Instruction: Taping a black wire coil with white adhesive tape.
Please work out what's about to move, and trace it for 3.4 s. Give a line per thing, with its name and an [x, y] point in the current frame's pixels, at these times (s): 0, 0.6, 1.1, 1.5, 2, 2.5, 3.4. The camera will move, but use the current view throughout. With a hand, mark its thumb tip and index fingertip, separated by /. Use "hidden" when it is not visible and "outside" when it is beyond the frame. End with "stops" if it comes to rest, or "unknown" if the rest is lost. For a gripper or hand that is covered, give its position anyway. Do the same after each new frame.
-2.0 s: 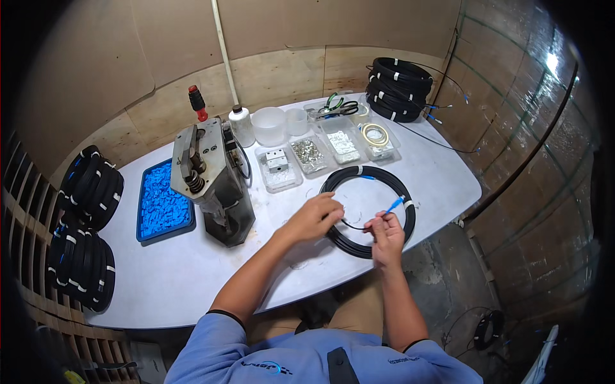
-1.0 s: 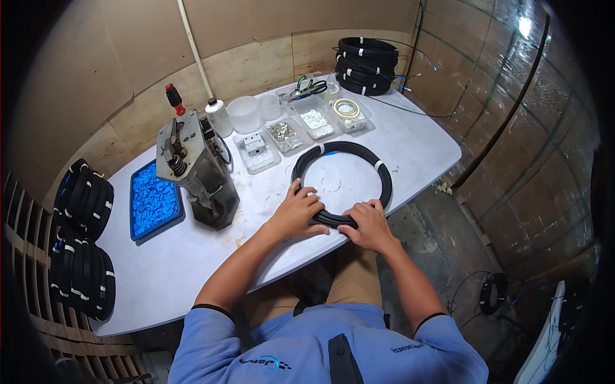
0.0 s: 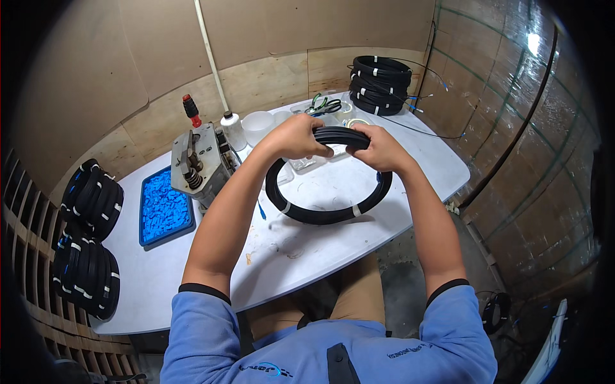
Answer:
left hand: [329, 154]/[318, 145] [320, 148]/[310, 133] [312, 146]/[307, 137] [318, 147]/[310, 136] [317, 149]/[309, 136] [306, 149]/[300, 129] [325, 156]/[317, 134]
right hand: [351, 154]/[348, 143] [347, 142]/[348, 130] [348, 146]/[347, 128] [337, 150]/[337, 136] [336, 149]/[333, 133] [342, 150]/[335, 130] [334, 150]/[316, 126]

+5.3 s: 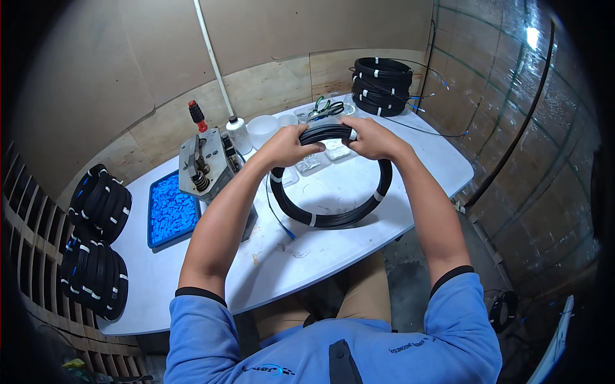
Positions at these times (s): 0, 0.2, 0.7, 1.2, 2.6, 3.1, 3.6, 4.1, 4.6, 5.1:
black wire coil with blue connectors: [331, 176] [334, 177] [329, 178] [321, 180] [336, 170] [342, 170] stops
white adhesive tape roll: [361, 126] [361, 126] [361, 126] [361, 126] [361, 126] [359, 116] [363, 90] [360, 94] stops
left hand: [325, 150]/[309, 145] [329, 151]/[315, 144] [331, 125]/[325, 134] [320, 155]/[312, 145] [335, 143]/[326, 139] [337, 149]/[334, 138] [343, 148]/[343, 105] [365, 142]/[344, 104] [365, 147]/[350, 111] [356, 132]/[340, 116]
right hand: [346, 142]/[343, 133] [356, 146]/[349, 136] [347, 143]/[342, 135] [334, 149]/[326, 139] [369, 132]/[369, 131] [361, 127]/[362, 124] [373, 106]/[369, 106] [363, 120]/[363, 114] stops

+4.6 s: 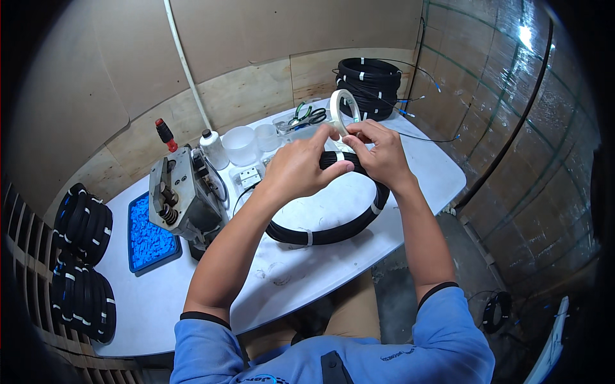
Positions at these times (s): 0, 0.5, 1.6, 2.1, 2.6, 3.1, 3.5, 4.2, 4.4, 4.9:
black wire coil with blue connectors: [326, 199] [324, 198] [323, 198] [325, 198] [325, 199] [319, 196] [309, 193] [318, 198] stops
white adhesive tape roll: [345, 113] [344, 114] [333, 118] [341, 115] [330, 118] [330, 111] [361, 115] [352, 142] [356, 146] [358, 146]
left hand: [350, 169]/[332, 127] [339, 153]/[320, 134] [311, 144]/[305, 142] [322, 141]/[309, 134] [320, 141]/[312, 139] [313, 131]/[306, 131] [298, 157]/[290, 146] [317, 160]/[310, 137] [319, 161]/[313, 133] [320, 162]/[317, 130]
right hand: [348, 139]/[348, 130] [345, 138]/[345, 129] [347, 142]/[344, 134] [348, 138]/[348, 129] [342, 142]/[339, 135] [339, 126]/[338, 121] [354, 96]/[353, 98] [330, 112]/[337, 119] [330, 118]/[340, 123] [334, 117]/[341, 119]

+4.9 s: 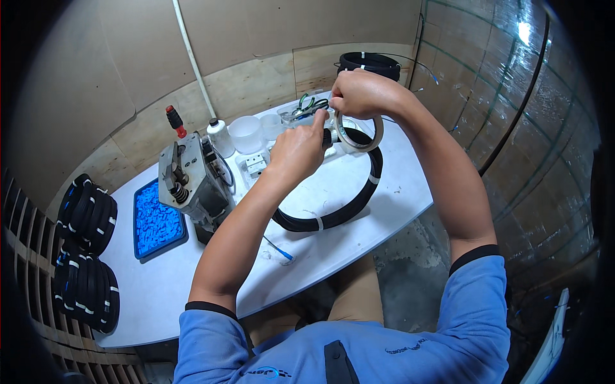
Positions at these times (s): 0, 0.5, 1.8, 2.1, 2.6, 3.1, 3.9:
white adhesive tape roll: [359, 129] [358, 133] [338, 170] [327, 183] [331, 181] [341, 171] [323, 175]
left hand: [324, 145]/[321, 115] [327, 145]/[323, 110] [323, 139]/[323, 132] [322, 144]/[322, 133] [336, 152]/[325, 135] [336, 157]/[326, 139] [331, 159]/[329, 140]
right hand: [337, 102]/[344, 105] [337, 107]/[342, 110] [335, 155]/[341, 153] [329, 159]/[326, 161] [333, 161]/[335, 163] [347, 163]/[341, 126] [334, 129]/[336, 152]

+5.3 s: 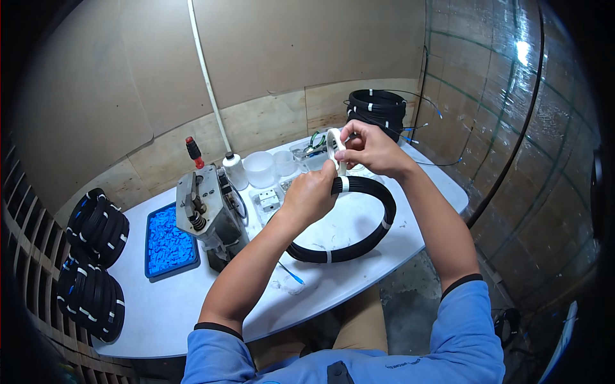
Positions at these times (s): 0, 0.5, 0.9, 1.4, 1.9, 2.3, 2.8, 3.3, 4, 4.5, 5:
black wire coil with blue connectors: [335, 219] [335, 218] [338, 219] [338, 219] [338, 220] [335, 219] [333, 218] [337, 218] [339, 218] [346, 213] [336, 216]
white adhesive tape roll: [335, 151] [351, 211] [346, 211] [358, 214] [357, 225] [360, 209] [386, 184] [365, 148] [358, 164] stops
left hand: [333, 188]/[328, 174] [332, 186]/[324, 173] [334, 187]/[330, 174] [335, 185]/[334, 175] [335, 186]/[332, 175] [333, 185]/[334, 175] [351, 187]/[329, 176] [351, 197]/[326, 189] [339, 197]/[326, 182] [330, 197]/[322, 176] [337, 190]/[334, 171]
right hand: [338, 157]/[343, 147] [343, 258]/[360, 237] [353, 194]/[350, 197] [361, 190]/[355, 193] [351, 194]/[348, 203] [339, 207]/[345, 215] [396, 179]/[394, 170] [362, 154]/[363, 142] [360, 142]/[352, 147] [361, 190]/[362, 179] [359, 191]/[362, 172]

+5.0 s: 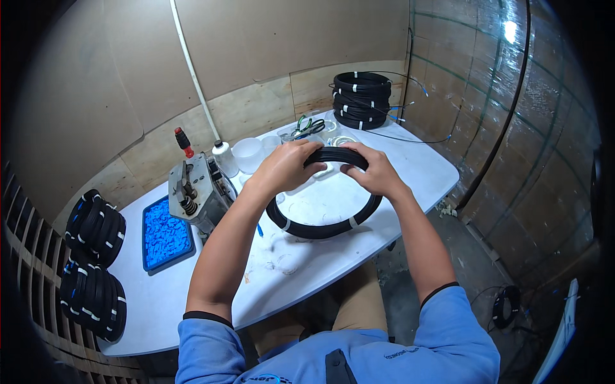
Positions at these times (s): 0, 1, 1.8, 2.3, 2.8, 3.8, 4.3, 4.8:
black wire coil with blue connectors: [324, 193] [328, 189] [329, 191] [329, 192] [332, 193] [306, 197] stops
left hand: [323, 167]/[319, 149] [304, 169]/[298, 149] [292, 160]/[292, 157] [313, 171]/[307, 142] [313, 172]/[314, 149] [311, 169]/[309, 156] [312, 167]/[308, 155] [316, 168]/[314, 156]
right hand: [345, 167]/[347, 149] [355, 165]/[356, 152] [354, 162]/[342, 138] [352, 163]/[341, 141] [351, 163]/[348, 143] [341, 186]/[349, 167] [354, 192]/[359, 192] [338, 180]/[341, 170]

